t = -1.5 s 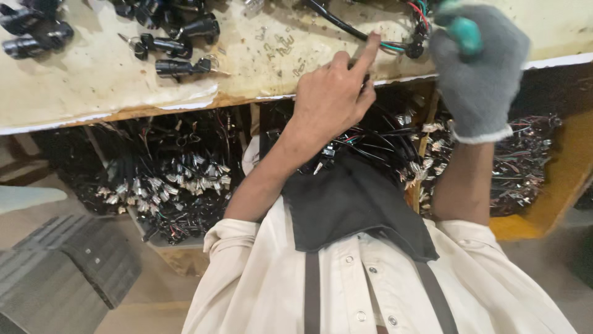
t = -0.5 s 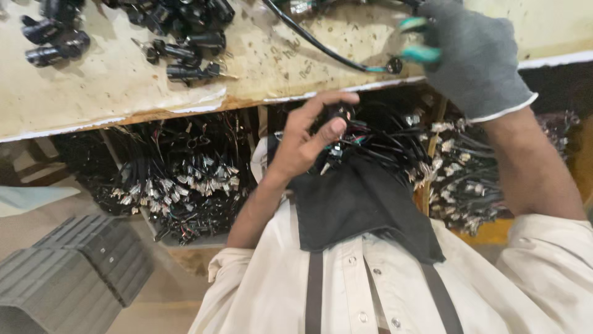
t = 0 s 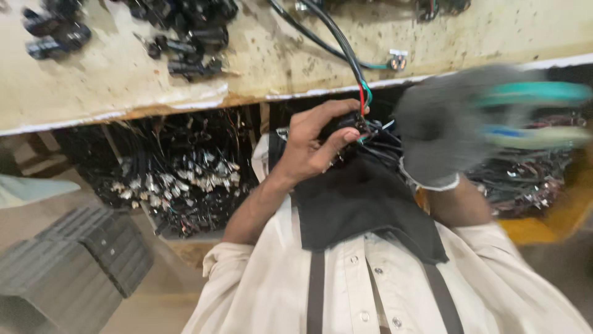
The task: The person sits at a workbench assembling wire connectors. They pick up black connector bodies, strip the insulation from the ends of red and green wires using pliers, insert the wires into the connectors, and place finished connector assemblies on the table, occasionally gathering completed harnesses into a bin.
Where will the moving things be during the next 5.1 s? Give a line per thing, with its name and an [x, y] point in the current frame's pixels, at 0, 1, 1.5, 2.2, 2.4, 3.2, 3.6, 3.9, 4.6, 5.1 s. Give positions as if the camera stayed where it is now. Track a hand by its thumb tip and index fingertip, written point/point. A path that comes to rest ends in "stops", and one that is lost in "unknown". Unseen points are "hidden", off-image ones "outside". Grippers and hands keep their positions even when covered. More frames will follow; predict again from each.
green-handled pliers: [519, 113] [499, 36] [407, 67] [390, 64] [432, 22] [392, 115] [409, 76] [390, 110] [358, 166] [528, 136]
black cable with red and green wires: [341, 42] [356, 53] hidden hidden hidden hidden hidden hidden hidden hidden
black cable with red and green wires: [313, 39] [313, 39] [329, 37] [335, 17] [343, 15] [310, 51] [324, 43] hidden hidden hidden
black connector body: hidden hidden hidden [269, 96] [338, 122] [338, 134] [347, 127] [268, 87] [342, 119] [348, 145]
black cable with red and green wires: hidden hidden hidden hidden hidden hidden hidden hidden [330, 52] [312, 70]
left hand: [356, 134]/[357, 108] [377, 163]/[379, 108] [200, 71]/[187, 43] [277, 111]/[270, 77] [349, 134]/[350, 102] [351, 140]/[346, 111] [351, 138]/[346, 111] [281, 82]/[270, 64] [348, 125]/[354, 108] [353, 148]/[354, 127]
right hand: [379, 127]/[386, 112] [384, 77]/[389, 60] [400, 65]/[405, 49] [408, 68]/[411, 53] [399, 46]/[408, 16] [362, 127]/[364, 122] [394, 73]/[414, 42] outside [374, 133]/[366, 116] [383, 128]/[386, 111]

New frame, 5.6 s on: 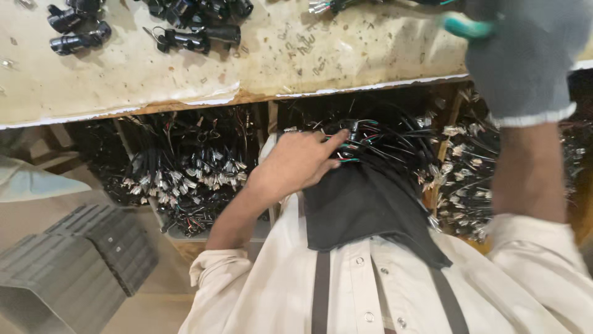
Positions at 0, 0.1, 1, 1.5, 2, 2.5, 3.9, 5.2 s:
green-handled pliers: [465, 22] [436, 22] [422, 59] [400, 60] [398, 107] [468, 45] hidden hidden
black connector body: hidden hidden [338, 105] [335, 108] [347, 124] [362, 148] hidden hidden
black cable with red and green wires: hidden hidden [335, 44] [337, 31] [293, 94] [327, 112] hidden hidden
black connector body: hidden hidden [191, 51] [191, 51] [191, 51] [191, 51] [191, 53] [378, 119]
left hand: [330, 161]/[351, 122] [324, 135]/[337, 106] [331, 115]/[353, 92] [329, 121]/[339, 104] [359, 127]/[360, 105] [376, 163]/[378, 103] [221, 74]/[196, 42] [404, 128]/[404, 98]
right hand: [477, 18]/[466, 3] [468, 20]/[461, 12] [438, 74]/[435, 48] [410, 62]/[423, 52] [377, 112]/[383, 115] [390, 89]/[392, 85] outside [442, 83]/[449, 55]

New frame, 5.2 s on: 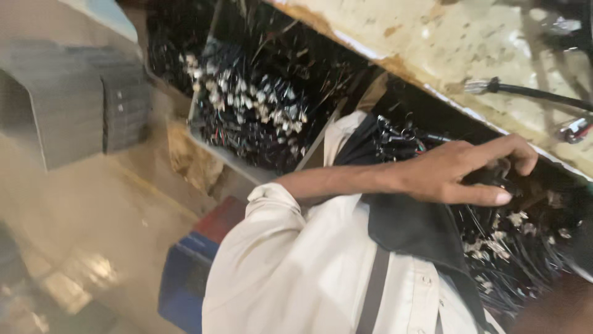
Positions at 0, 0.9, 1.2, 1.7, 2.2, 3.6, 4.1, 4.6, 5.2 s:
green-handled pliers: hidden [548, 224] outside outside [590, 157] outside [528, 122] [550, 213] outside
black connector body: [496, 172] [488, 172] [470, 203] hidden hidden hidden hidden hidden hidden
black cable with red and green wires: hidden [504, 83] [454, 115] hidden hidden hidden hidden hidden hidden
black cable with red and green wires: [542, 96] [542, 96] [542, 96] [542, 96] [513, 140] [457, 118] hidden hidden hidden
black connector body: hidden hidden hidden hidden hidden hidden hidden [461, 149] [432, 176]
black cable with red and green wires: hidden hidden hidden hidden hidden hidden hidden [529, 104] [481, 91]
left hand: [500, 192]/[518, 166] [466, 183]/[486, 166] [449, 211]/[471, 189] [413, 183]/[469, 177] unknown
right hand: [543, 173]/[575, 154] [489, 192]/[492, 189] [488, 190]/[490, 185] [557, 193]/[567, 188] [573, 156]/outside [498, 204]/[520, 197] [528, 127]/[555, 130] [523, 162]/[566, 163] [490, 193]/[499, 187]

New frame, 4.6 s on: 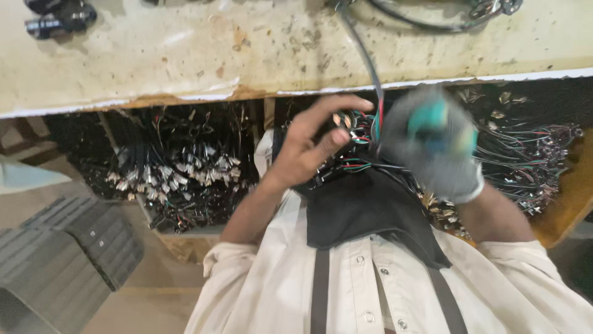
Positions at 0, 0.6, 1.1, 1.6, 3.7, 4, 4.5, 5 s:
green-handled pliers: [441, 128] [544, 154] [473, 37] [406, 98] [402, 80] [412, 66] [466, 63] [522, 91]
black connector body: [341, 123] [347, 151] hidden hidden hidden hidden hidden hidden
black cable with red and green wires: [365, 56] [332, 64] hidden hidden hidden hidden hidden hidden
black cable with red and green wires: hidden hidden [403, 21] [386, 15] hidden hidden hidden hidden
black connector body: hidden hidden hidden hidden hidden [316, 36] [390, 72] [362, 93]
black cable with red and green wires: hidden hidden hidden hidden outside outside outside [355, 21]
left hand: [342, 132]/[351, 111] [360, 160]/[357, 132] [339, 159]/[354, 116] unknown
right hand: [397, 100]/[422, 83] [392, 139]/[397, 129] [469, 48]/[478, 27] [424, 80]/[436, 81] [418, 87]/[406, 62] [409, 51]/[401, 40] [397, 64]/[393, 68] [433, 79]/[436, 100]

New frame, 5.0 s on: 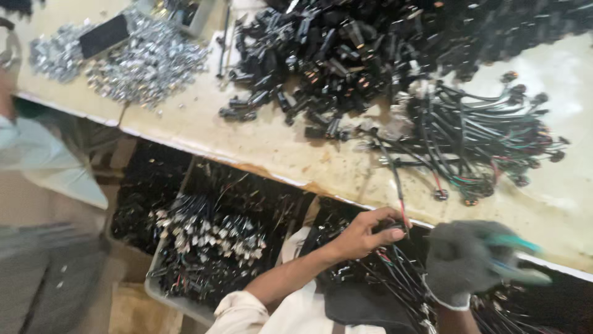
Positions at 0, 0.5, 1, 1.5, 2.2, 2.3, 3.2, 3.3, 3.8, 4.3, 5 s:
green-handled pliers: [510, 258] [416, 177] [464, 207] [410, 186] [448, 238] [433, 268] [557, 268] [521, 259] [473, 199] [418, 211] [459, 214]
black connector body: [389, 225] [391, 249] hidden hidden hidden hidden hidden hidden hidden hidden hidden
black cable with red and green wires: [395, 178] [406, 198] hidden hidden hidden hidden hidden hidden hidden hidden hidden
black connector body: hidden hidden [331, 125] [320, 124] [381, 225] [381, 228] [396, 240] [395, 237] [392, 226] hidden hidden
black cable with red and green wires: hidden hidden hidden hidden [409, 185] [412, 185] [383, 193] [381, 189] [386, 193] hidden hidden
black connector body: hidden hidden hidden hidden [316, 139] [316, 139] [316, 139] [316, 139] [316, 139] [319, 134] [358, 184]
left hand: [399, 236]/[404, 229] [401, 263]/[413, 213] [339, 137]/[326, 116] [328, 133]/[321, 117] [383, 231]/[389, 225] [387, 231]/[396, 228] [407, 244]/[412, 232] [405, 245]/[410, 235] [381, 246]/[400, 224] [307, 147]/[308, 123] [367, 196]/[357, 176]
right hand: [445, 230]/[446, 244] [415, 176]/[412, 167] [456, 207]/[465, 192] [416, 189]/[428, 184] [420, 232]/[427, 223] [401, 250]/[409, 239] [505, 249]/[492, 261] [473, 248]/[469, 255] [467, 185]/[469, 180] [430, 221]/[430, 187] [457, 212]/[470, 202]

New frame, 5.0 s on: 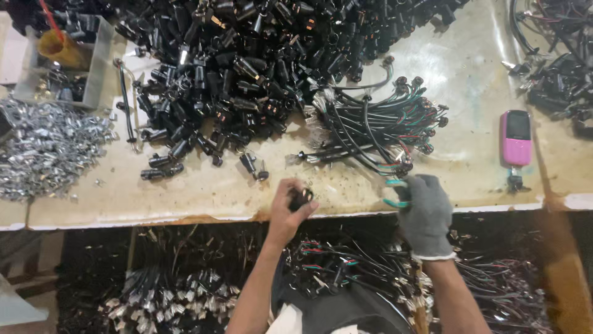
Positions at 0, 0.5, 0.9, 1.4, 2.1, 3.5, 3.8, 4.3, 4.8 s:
green-handled pliers: [397, 194] [392, 198] [363, 249] [449, 228] [459, 207] [377, 184] [397, 184] [372, 231] [449, 236]
black connector body: [300, 199] [327, 220] [343, 229] [351, 238] [358, 239] hidden hidden hidden hidden
black cable with red and green wires: hidden [349, 164] [359, 172] [344, 187] [370, 191] hidden hidden hidden hidden
black connector body: [249, 164] [249, 164] [249, 164] [249, 164] [249, 164] [266, 162] [305, 209] [336, 231] [346, 249]
black cable with red and green wires: hidden hidden hidden hidden hidden [346, 153] [351, 159] [312, 190] [315, 213]
left hand: [316, 206]/[301, 191] [330, 220]/[334, 215] [358, 230]/[366, 219] [361, 242]/[362, 228] [371, 250]/[375, 210] [276, 169]/[269, 152] [325, 215]/[319, 200] [347, 238]/[350, 220] [352, 259]/[355, 237]
right hand: [395, 192]/[400, 181] [391, 195]/[399, 185] [354, 245]/[355, 229] [401, 222]/[405, 227] [426, 220]/[426, 220] [379, 189]/[388, 182] [392, 187]/[394, 178] [358, 221]/[359, 219] [408, 238]/[407, 245]

